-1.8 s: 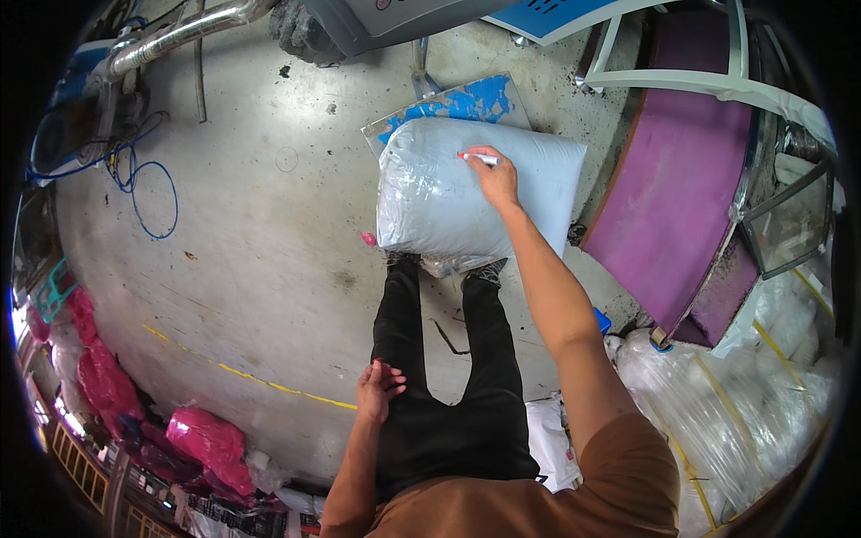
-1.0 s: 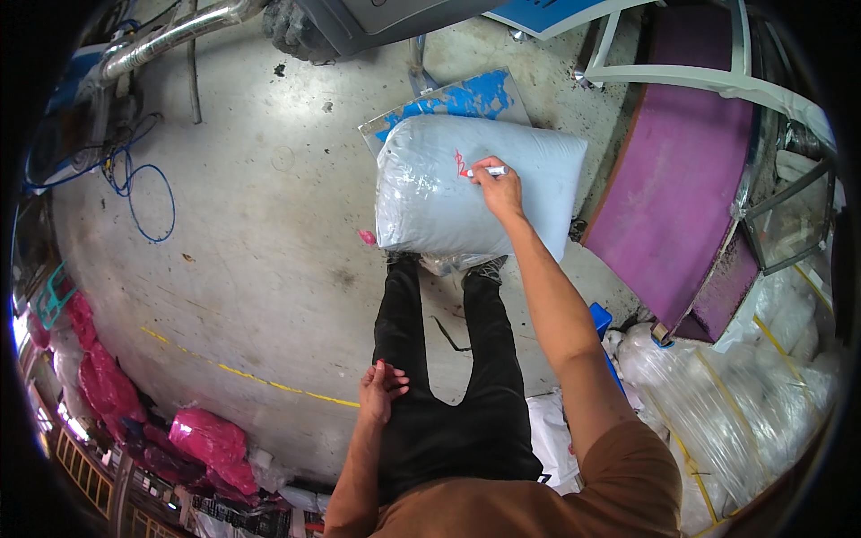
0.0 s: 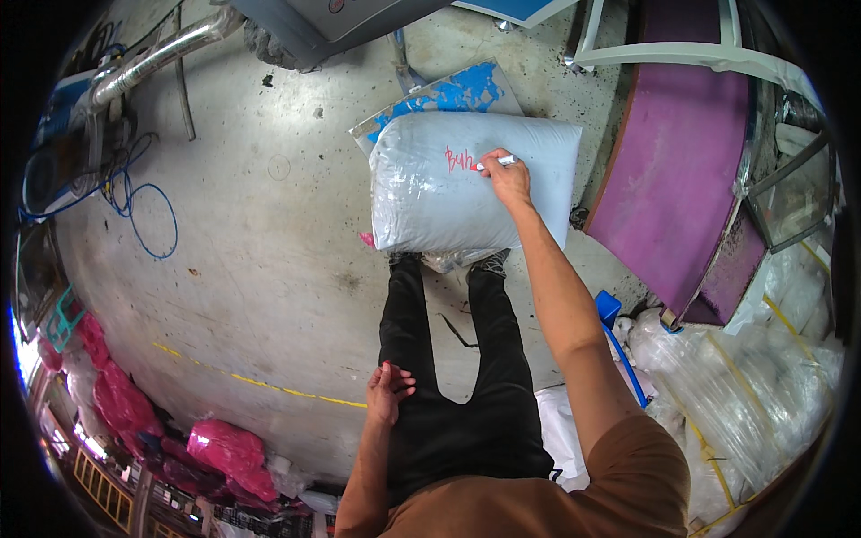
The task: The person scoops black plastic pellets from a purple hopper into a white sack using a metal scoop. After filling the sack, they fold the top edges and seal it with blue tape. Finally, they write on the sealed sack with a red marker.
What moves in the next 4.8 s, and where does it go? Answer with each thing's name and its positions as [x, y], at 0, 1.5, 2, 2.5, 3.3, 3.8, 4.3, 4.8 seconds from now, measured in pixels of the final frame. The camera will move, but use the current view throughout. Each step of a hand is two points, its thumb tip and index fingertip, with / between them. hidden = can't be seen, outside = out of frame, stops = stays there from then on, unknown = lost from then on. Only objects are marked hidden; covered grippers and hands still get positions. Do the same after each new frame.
red marker with white barrel: [495, 163] [511, 164] [541, 172] [531, 161] [535, 165] [542, 168] [551, 170] [555, 172]
right hand: [485, 159]/[483, 162] [506, 161]/[501, 162] [533, 164]/[527, 164] [525, 158]/[521, 154] [530, 161]/[525, 160] [536, 162]/[531, 165] [545, 164]/[540, 164] [549, 165]/[545, 162]

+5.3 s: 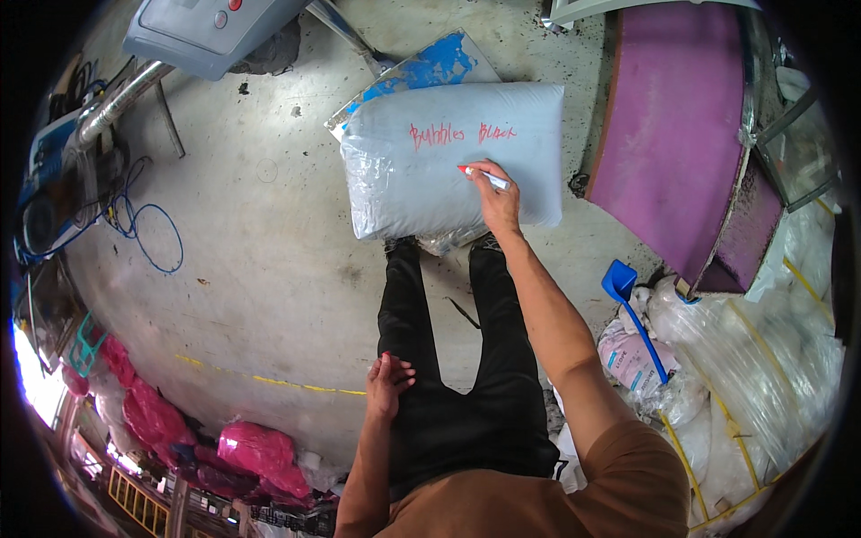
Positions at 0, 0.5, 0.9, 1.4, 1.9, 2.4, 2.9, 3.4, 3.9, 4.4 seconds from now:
red marker with white barrel: [486, 176] [477, 174] [478, 173] [466, 173] [468, 168] [477, 165] [473, 167] [489, 165] [497, 171] [506, 166]
right hand: [475, 171]/[473, 169] [465, 169]/[463, 167] [467, 169]/[465, 168] [456, 171]/[456, 168] [458, 165]/[457, 164] [464, 160]/[463, 158] [462, 164]/[463, 160] [477, 161]/[476, 160] [485, 165]/[482, 166] [497, 159]/[494, 158]

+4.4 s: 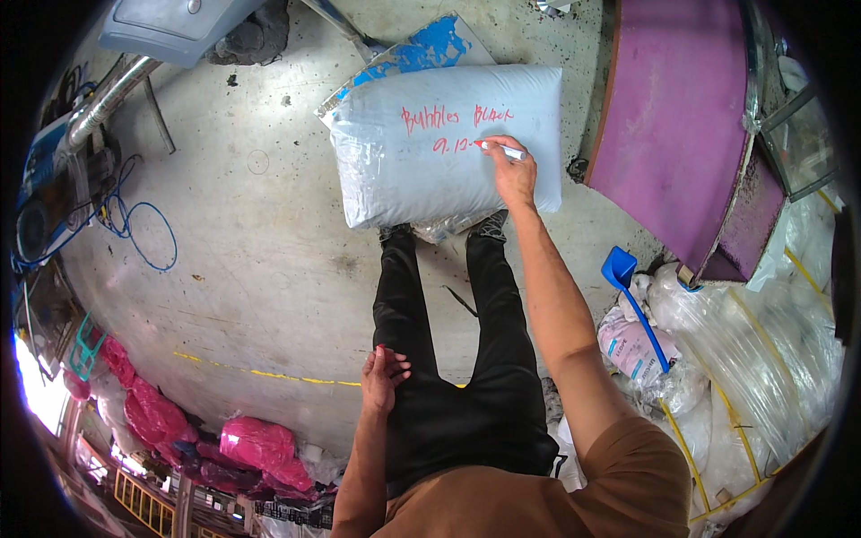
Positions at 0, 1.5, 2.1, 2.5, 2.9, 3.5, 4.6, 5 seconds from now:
red marker with white barrel: [502, 149] [465, 186] [464, 185] [461, 186] [456, 184] [472, 178] [500, 172] [504, 172]
right hand: [493, 143]/[489, 142] [453, 181]/[452, 178] [451, 182]/[451, 177] [449, 184]/[449, 177] [445, 181]/[444, 173] [460, 175]/[459, 169] [485, 167]/[484, 164] [490, 166]/[487, 164]

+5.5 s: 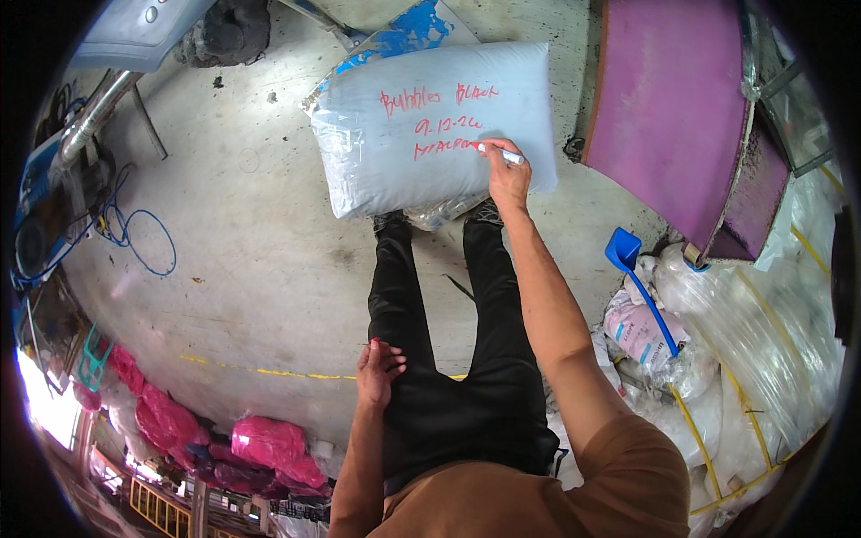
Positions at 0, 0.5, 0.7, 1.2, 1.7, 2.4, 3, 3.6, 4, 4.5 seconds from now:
red marker with white barrel: [499, 152] [514, 149] [517, 153] [526, 156] [542, 203] [667, 413] [622, 531] [721, 455] [787, 196] [733, 86]
red marker cap: [375, 342] [375, 343] [376, 344] [376, 342] [397, 336] [520, 465] outside [674, 463] [776, 184] [720, 73]
left hand: [372, 342]/[386, 347] [373, 342]/[385, 347] [373, 342]/[386, 347] [373, 342]/[386, 347] [396, 339]/[400, 333] [515, 480]/[508, 456] outside/[534, 537] [663, 475]/[670, 460] [639, 383]/[607, 355] [509, 439]/[495, 431]
right hand: [491, 145]/[487, 145] [504, 143]/[500, 144] [508, 144]/[504, 145] [516, 147]/[513, 147] [536, 195]/[534, 196] [669, 420]/[668, 403] [620, 535]/[627, 528] [713, 465]/[718, 451] [793, 195]/[784, 190] [737, 83]/[733, 87]

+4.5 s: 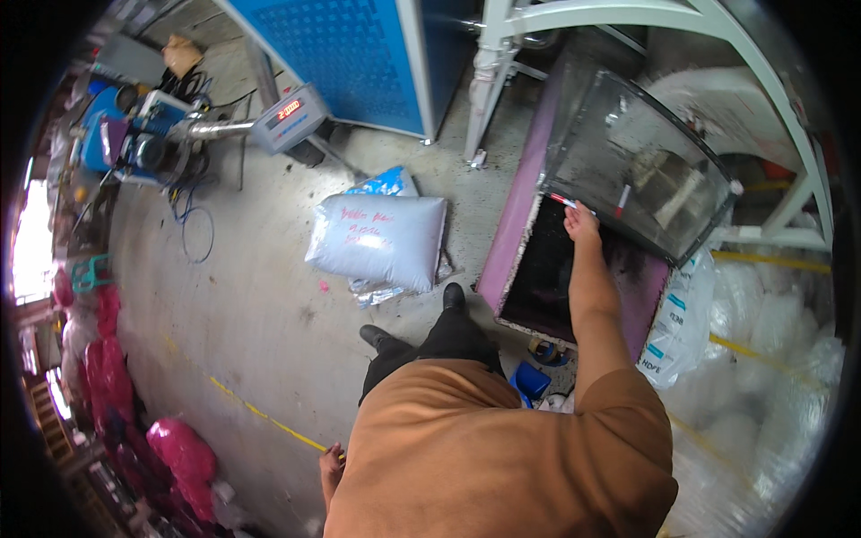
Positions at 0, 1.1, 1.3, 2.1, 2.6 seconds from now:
left hand: [337, 442]/[334, 441] [266, 338]/[256, 325] [267, 310]/[263, 301] [317, 245]/[332, 250] [318, 256]/[332, 256]
right hand: [575, 201]/[573, 205] [488, 261]/[502, 249] [448, 271]/[466, 266] [440, 198]/[451, 209] [449, 216]/[451, 221]

